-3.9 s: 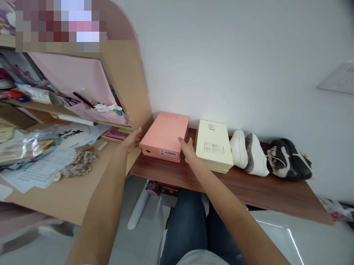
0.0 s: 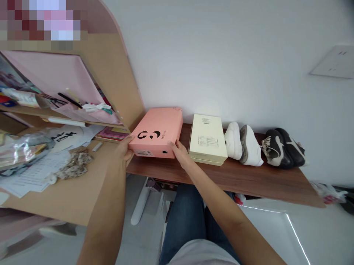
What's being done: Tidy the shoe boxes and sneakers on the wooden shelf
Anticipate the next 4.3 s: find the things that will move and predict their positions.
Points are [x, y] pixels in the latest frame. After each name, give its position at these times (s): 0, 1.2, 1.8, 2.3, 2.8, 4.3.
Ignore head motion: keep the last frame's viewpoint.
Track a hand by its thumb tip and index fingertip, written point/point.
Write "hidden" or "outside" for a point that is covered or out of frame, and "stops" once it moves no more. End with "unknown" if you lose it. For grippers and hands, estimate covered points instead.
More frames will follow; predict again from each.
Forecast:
pale yellow shoe box: [207, 138] [207, 138] [207, 138] [205, 138] [203, 132] [205, 135]
left hand: [135, 138]/[137, 134] [139, 137]/[139, 134] [190, 148]/[185, 140] [187, 140]/[192, 143] [190, 135]/[186, 132] [189, 147]/[190, 146]

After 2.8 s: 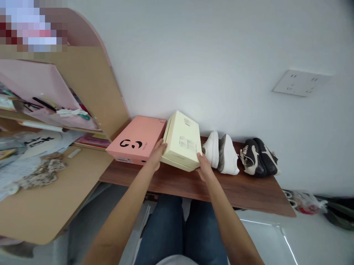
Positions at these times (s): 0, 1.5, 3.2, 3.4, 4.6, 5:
left hand: [166, 144]/[165, 140] [167, 155]/[170, 154] [165, 154]/[161, 148] [165, 154]/[159, 150] [219, 162]/[215, 157] [220, 167]/[221, 162]
right hand: [198, 153]/[196, 149] [193, 154]/[196, 145] [193, 162]/[190, 156] unknown

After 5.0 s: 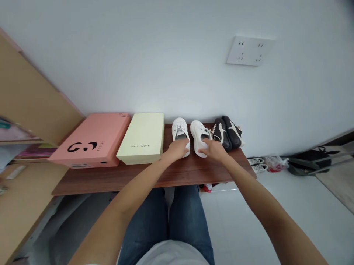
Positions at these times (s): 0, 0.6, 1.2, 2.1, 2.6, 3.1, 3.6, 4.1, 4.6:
black sneaker with cream stripe: [221, 133] [221, 133] [221, 133] [219, 133] [214, 130] [214, 131] [214, 132] [216, 135] [216, 135]
left hand: [188, 152]/[189, 146] [184, 152]/[186, 148] [183, 149]/[184, 145] [226, 151]/[220, 147] [224, 147]/[221, 142] [223, 148]/[222, 144] [223, 150]/[223, 144] [219, 153]/[221, 151] [145, 226]/[153, 220]
right hand: [199, 152]/[202, 144] [193, 150]/[195, 144] [191, 149]/[193, 144] [232, 142]/[236, 143] [230, 144]/[234, 141] [227, 145]/[229, 141] [227, 146]/[229, 142] [231, 141]/[230, 138] [161, 226]/[157, 219]

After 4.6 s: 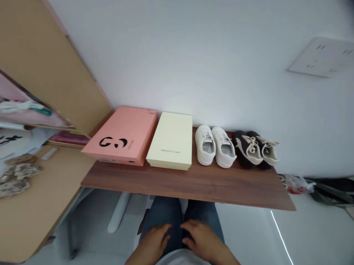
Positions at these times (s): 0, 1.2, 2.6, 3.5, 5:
pink shoe box: [122, 136] [102, 140] [127, 137] stops
pale yellow shoe box: [171, 141] [171, 141] [184, 149] [178, 142] [176, 144]
left hand: [168, 239]/[176, 232] [99, 154]/[45, 141] [187, 194]/[172, 172] [160, 156]/[152, 147] [268, 170]/[263, 158]
right hand: [185, 243]/[179, 232] [146, 207]/[144, 207] unknown

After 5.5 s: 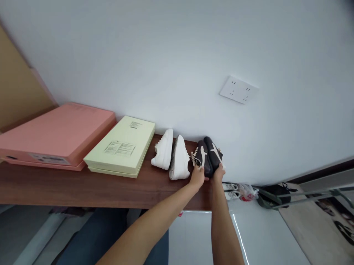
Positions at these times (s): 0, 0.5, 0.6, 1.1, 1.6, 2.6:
left hand: [204, 168]/[204, 169] [181, 219]/[185, 216] [151, 234]/[155, 235] [86, 225]/[100, 219] outside [5, 130]/[27, 136]
right hand: [222, 165]/[220, 166] [214, 184]/[216, 180] [211, 192]/[216, 188] [97, 251]/[99, 234] [62, 206]/[73, 190] [66, 146]/[97, 143]

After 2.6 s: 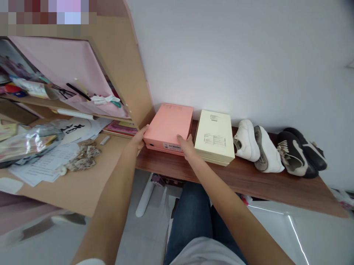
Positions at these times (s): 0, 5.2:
left hand: [149, 124]/[153, 128] [169, 163]/[169, 157]

